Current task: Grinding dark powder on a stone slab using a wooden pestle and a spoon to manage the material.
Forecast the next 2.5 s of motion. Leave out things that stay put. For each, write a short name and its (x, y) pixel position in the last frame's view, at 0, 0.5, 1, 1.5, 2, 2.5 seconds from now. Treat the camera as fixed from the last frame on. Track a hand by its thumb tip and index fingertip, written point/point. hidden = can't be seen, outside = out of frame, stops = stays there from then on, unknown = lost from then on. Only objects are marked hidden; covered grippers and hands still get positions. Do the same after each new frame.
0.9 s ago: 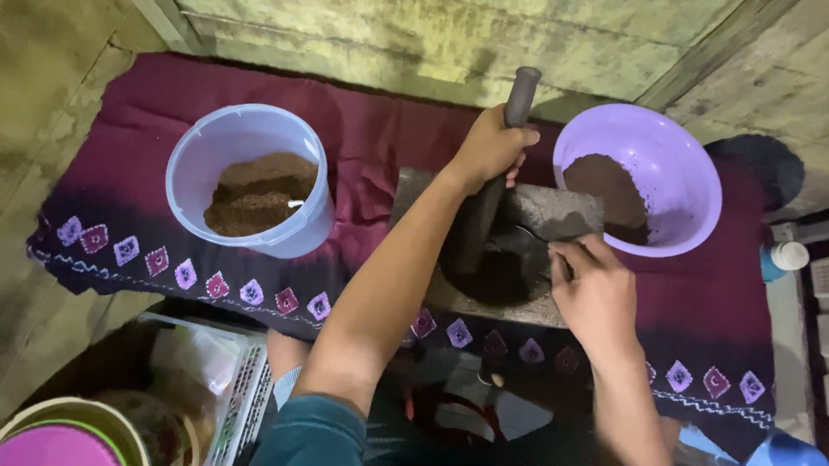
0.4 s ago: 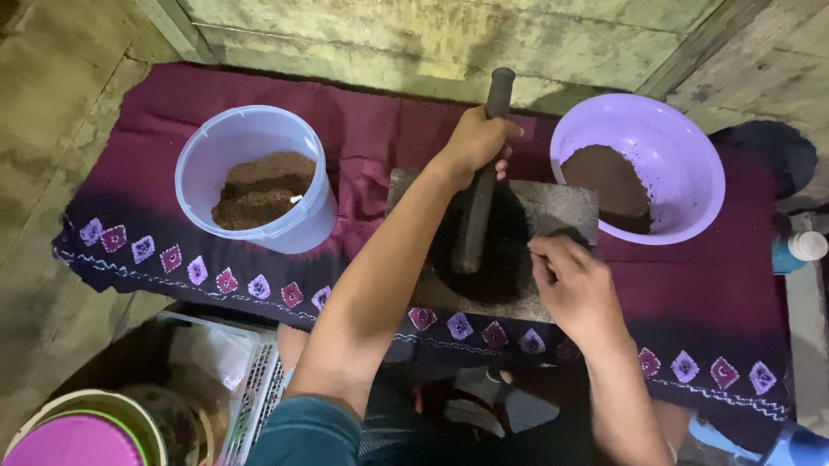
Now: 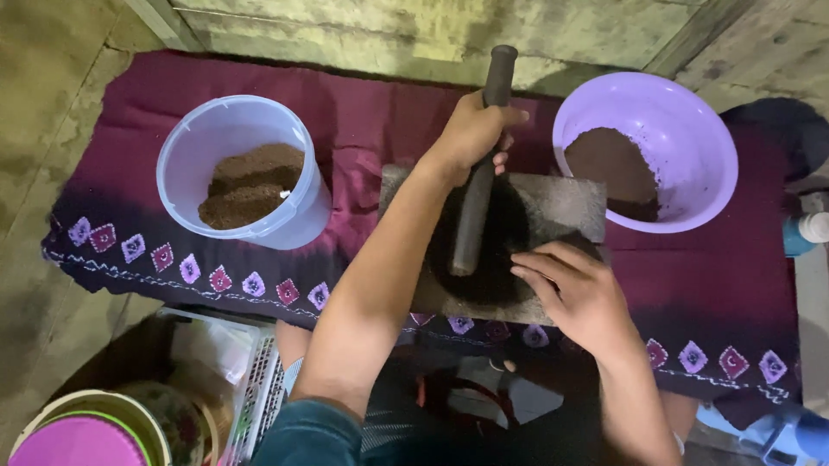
metal spoon: (510, 256) (505, 249) (495, 251) (502, 247) stops
left hand: (521, 114)/(517, 120) (515, 121)/(496, 118) stops
right hand: (523, 261)/(511, 261) (523, 265)/(519, 253) (517, 257)/(503, 252) (521, 254)/(513, 248) stops

